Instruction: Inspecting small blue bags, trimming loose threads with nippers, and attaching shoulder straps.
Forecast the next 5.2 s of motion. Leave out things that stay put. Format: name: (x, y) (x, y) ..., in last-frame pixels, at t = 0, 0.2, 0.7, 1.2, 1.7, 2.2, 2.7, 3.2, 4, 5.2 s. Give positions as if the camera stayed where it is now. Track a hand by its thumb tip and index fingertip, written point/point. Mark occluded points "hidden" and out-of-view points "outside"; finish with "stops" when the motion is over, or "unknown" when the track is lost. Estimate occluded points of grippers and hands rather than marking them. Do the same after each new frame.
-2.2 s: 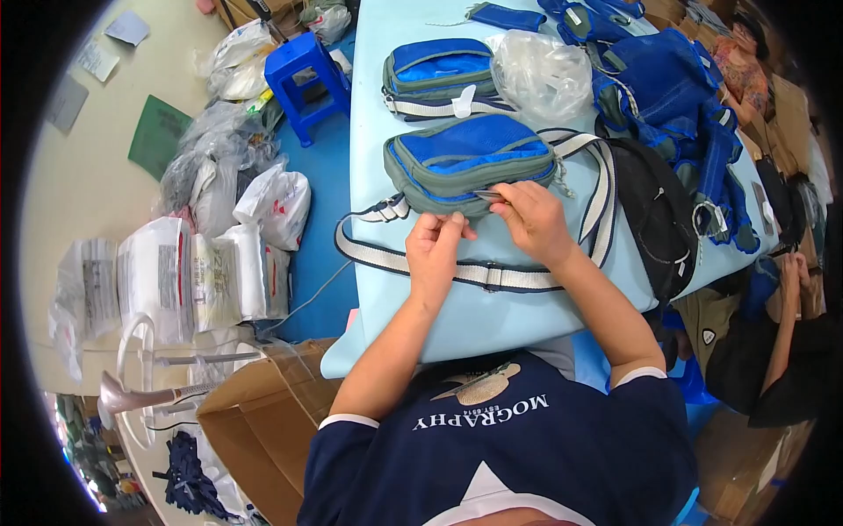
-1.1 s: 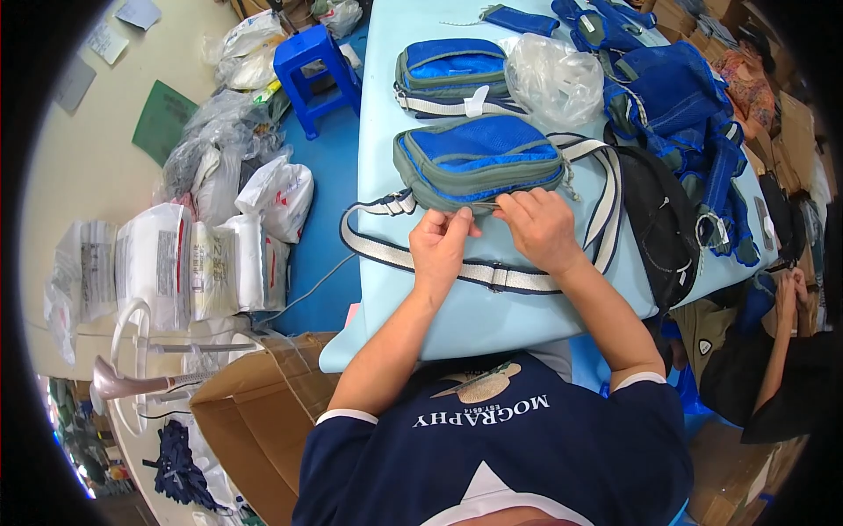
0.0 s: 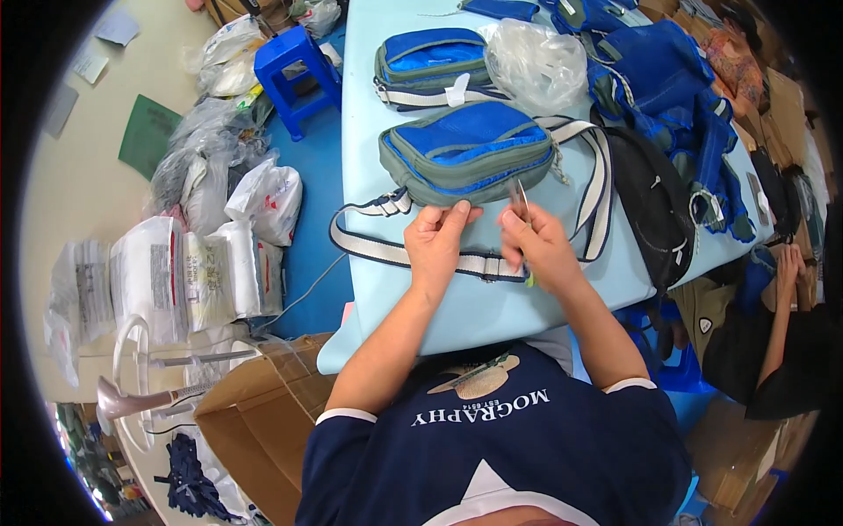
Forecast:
blue and grey bag with striped strap: (466, 153) (466, 154) (468, 156) (468, 158) (468, 156) (469, 156) (468, 158) (468, 156) (439, 158) (469, 191)
thread nippers with blue and green handles: (523, 226) (511, 252) (499, 253) (507, 232) (506, 226) (509, 227) (511, 223) (515, 213) (547, 176) (583, 141)
left hand: (466, 204)/(468, 210) (470, 207)/(472, 209) (469, 211)/(471, 217) (469, 212)/(471, 214) (469, 214)/(473, 213) (471, 216)/(474, 216) (472, 216)/(473, 218) (462, 213)/(465, 211) (496, 162)/(490, 147) (515, 256)/(524, 243)
right hand: (510, 212)/(497, 225) (501, 222)/(485, 252) (489, 222)/(475, 247) (509, 236)/(510, 231) (512, 231)/(513, 226) (516, 232)/(516, 226) (520, 228)/(525, 226) (523, 219)/(525, 215) (523, 158)/(523, 166) (556, 134)/(556, 145)

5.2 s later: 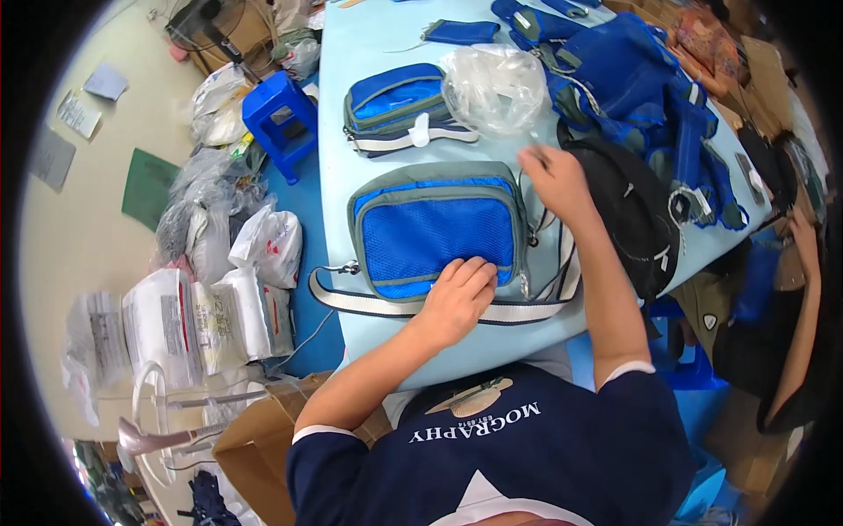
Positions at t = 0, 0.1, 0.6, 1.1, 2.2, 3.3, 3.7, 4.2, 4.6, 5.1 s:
thread nippers with blue and green handles: (545, 163) (514, 154) (525, 160) (528, 161) (524, 167) (508, 164) (500, 166) (510, 167) (515, 169) (520, 172)
left hand: (489, 289)/(495, 275) (487, 291)/(494, 279) (480, 228)/(481, 208) (470, 249)/(475, 234) (451, 208)/(449, 203) (477, 196)/(482, 190) (489, 204)/(487, 196) (469, 213)/(466, 207) (479, 280)/(474, 278) (457, 201)/(447, 198)
right hand: (516, 162)/(520, 172) (493, 157)/(499, 173) (491, 163)/(489, 171) (499, 151)/(492, 166) (496, 158)/(490, 176) (479, 154)/(485, 179) (475, 160)/(477, 183) (486, 159)/(484, 181) stops

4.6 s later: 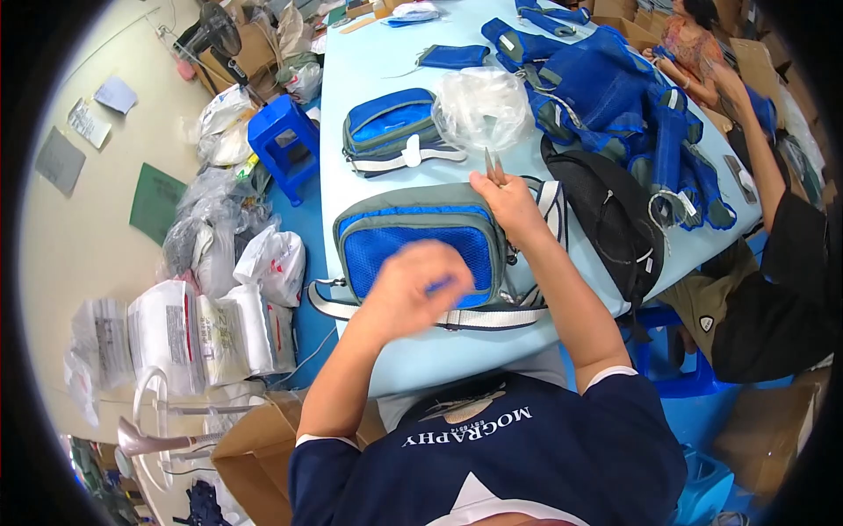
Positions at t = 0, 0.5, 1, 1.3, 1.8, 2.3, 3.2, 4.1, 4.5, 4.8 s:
blue and grey bag with striped strap: (419, 247) (418, 250) (423, 250) (423, 249) (427, 250) (429, 252) (426, 249) (423, 248) (433, 228) (432, 232)
thread nippers with blue and green handles: (499, 181) (503, 184) (498, 195) (502, 192) (506, 194) (508, 198) (472, 202) (473, 203) (513, 160) (497, 172)
left hand: (462, 281)/(456, 278) (444, 210)/(435, 208) (445, 216)/(443, 220) (439, 221)/(436, 224) (449, 213)/(439, 211) (445, 223)/(443, 227) (454, 221)/(449, 223) (455, 219)/(451, 223) (479, 261)/(481, 258) (411, 188)/(412, 183)
right hand: (475, 174)/(472, 188) (477, 172)/(472, 192) (472, 186)/(472, 204) (476, 183)/(473, 202) (481, 183)/(474, 199) (484, 187)/(475, 202) (487, 209)/(487, 205) (492, 210)/(491, 207) (489, 170)/(508, 156) (474, 177)/(481, 187)

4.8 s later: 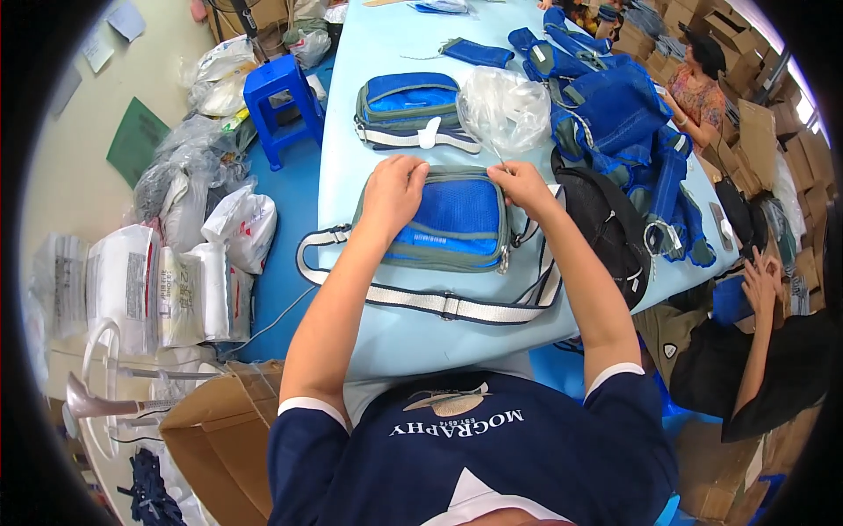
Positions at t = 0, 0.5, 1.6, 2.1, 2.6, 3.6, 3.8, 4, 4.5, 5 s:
blue and grey bag with striped strap: (435, 217) (414, 230) (442, 230) (447, 233) stops
thread nippers with blue and green handles: (507, 171) (499, 167) (506, 244) (504, 256) (505, 253) (500, 253) (500, 253) (499, 252) (503, 247) (501, 234)
left hand: (426, 168)/(426, 164) (442, 162)/(431, 171) (458, 180)/(459, 192) (462, 185)/(464, 195) (462, 186)/(464, 196) unknown
right hand: (485, 171)/(487, 182) (478, 162)/(477, 151) (497, 210)/(479, 231) (492, 223)/(477, 247) (494, 223)/(480, 245) (491, 224)/(478, 244) (492, 223)/(477, 244) (493, 224)/(477, 246) (492, 225)/(488, 245) (487, 228)/(490, 239)

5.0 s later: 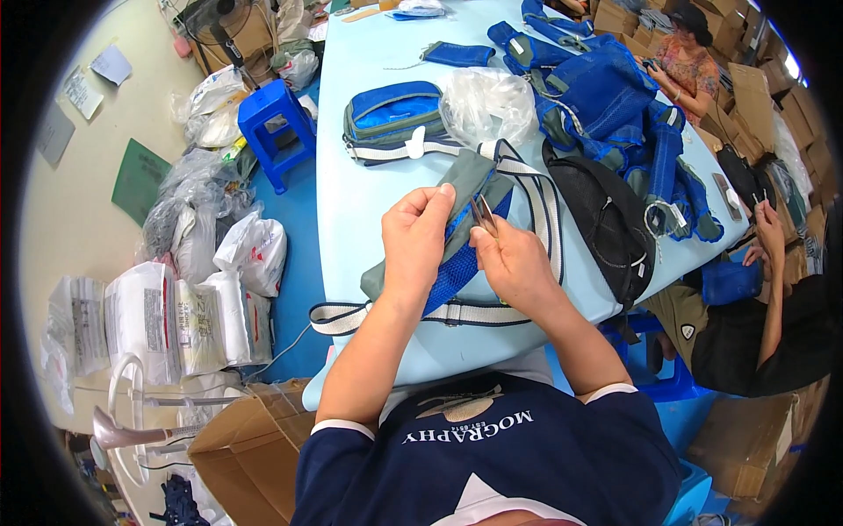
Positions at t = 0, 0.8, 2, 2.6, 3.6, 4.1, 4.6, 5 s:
thread nippers with blue and green handles: (493, 237) (492, 235) (494, 234) (493, 236) (503, 231) (513, 234) (526, 205) (514, 215)
left hand: (447, 185)/(458, 199) (441, 185)/(454, 196) (450, 190)/(459, 205) (454, 191)/(462, 207) (467, 199)/(465, 210) (446, 186)/(453, 199) (481, 201)/(479, 177) (466, 180)/(463, 181)
right hand: (477, 233)/(483, 243) (479, 231)/(477, 242) (481, 228)/(480, 239) (483, 225)/(474, 238) (490, 227)/(485, 238) (501, 241)/(501, 231) (511, 209)/(520, 192) (504, 220)/(512, 201)

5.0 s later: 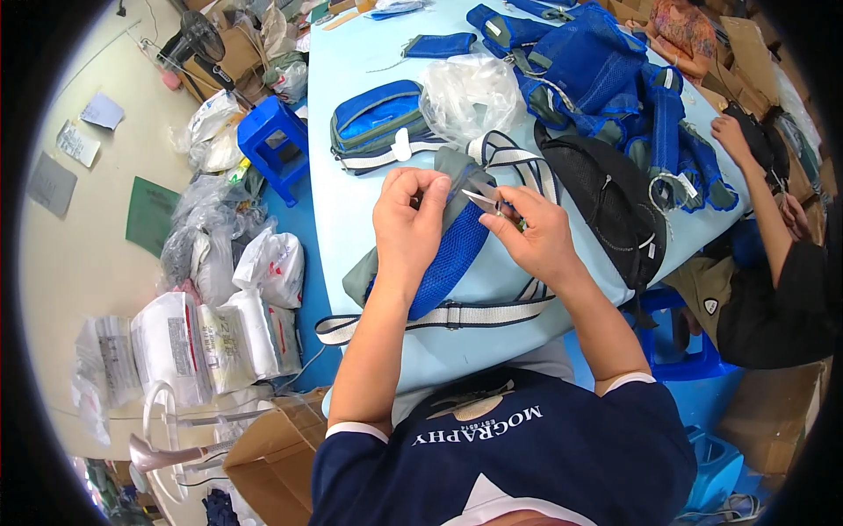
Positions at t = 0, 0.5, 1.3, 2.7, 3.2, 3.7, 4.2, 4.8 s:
thread nippers with blue and green handles: (502, 210) (485, 205) (469, 202) (481, 167) (484, 186) (498, 190) stops
left hand: (445, 181)/(443, 182) (435, 188)/(431, 191) (432, 189)/(427, 190) (359, 241)/(358, 234) (337, 208)/(348, 219) (336, 231)/(347, 238) (336, 232)/(347, 239) (434, 266)/(428, 264)
right hand: (492, 218)/(498, 196) (477, 217)/(487, 199) (465, 216)/(480, 207) (454, 178)/(475, 164) (463, 191)/(483, 186) (478, 192)/(489, 194) (475, 197)/(489, 200) (482, 191)/(481, 183)

